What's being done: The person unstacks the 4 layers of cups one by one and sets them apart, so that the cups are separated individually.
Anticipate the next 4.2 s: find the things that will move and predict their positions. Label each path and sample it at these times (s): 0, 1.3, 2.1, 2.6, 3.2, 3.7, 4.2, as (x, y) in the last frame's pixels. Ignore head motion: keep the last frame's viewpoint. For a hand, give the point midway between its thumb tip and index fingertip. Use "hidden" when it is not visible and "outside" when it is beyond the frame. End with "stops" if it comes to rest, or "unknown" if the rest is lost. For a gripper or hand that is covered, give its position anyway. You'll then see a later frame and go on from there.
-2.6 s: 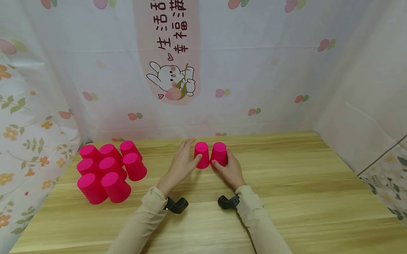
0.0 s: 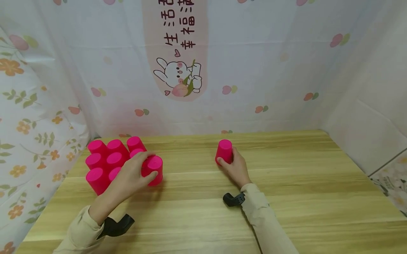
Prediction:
pink plastic cup: (154, 171) (145, 176) stops
pink plastic cup: (225, 152) (225, 152) (225, 152) (224, 153) (212, 152) (174, 159) (160, 161)
left hand: (156, 165) (144, 170) (141, 169) (147, 182) (150, 189) stops
right hand: (224, 154) (224, 154) (225, 153) (226, 153) (213, 151) (175, 160) (161, 162)

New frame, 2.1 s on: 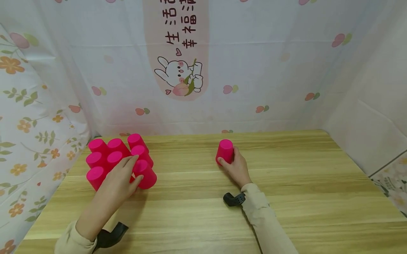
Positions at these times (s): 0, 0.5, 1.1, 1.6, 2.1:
pink plastic cup: (225, 152) (225, 153) (213, 151) (175, 159) (161, 161)
left hand: (141, 168) (148, 182) (151, 188) stops
right hand: (226, 153) (227, 153) (214, 151) (176, 159) (162, 161)

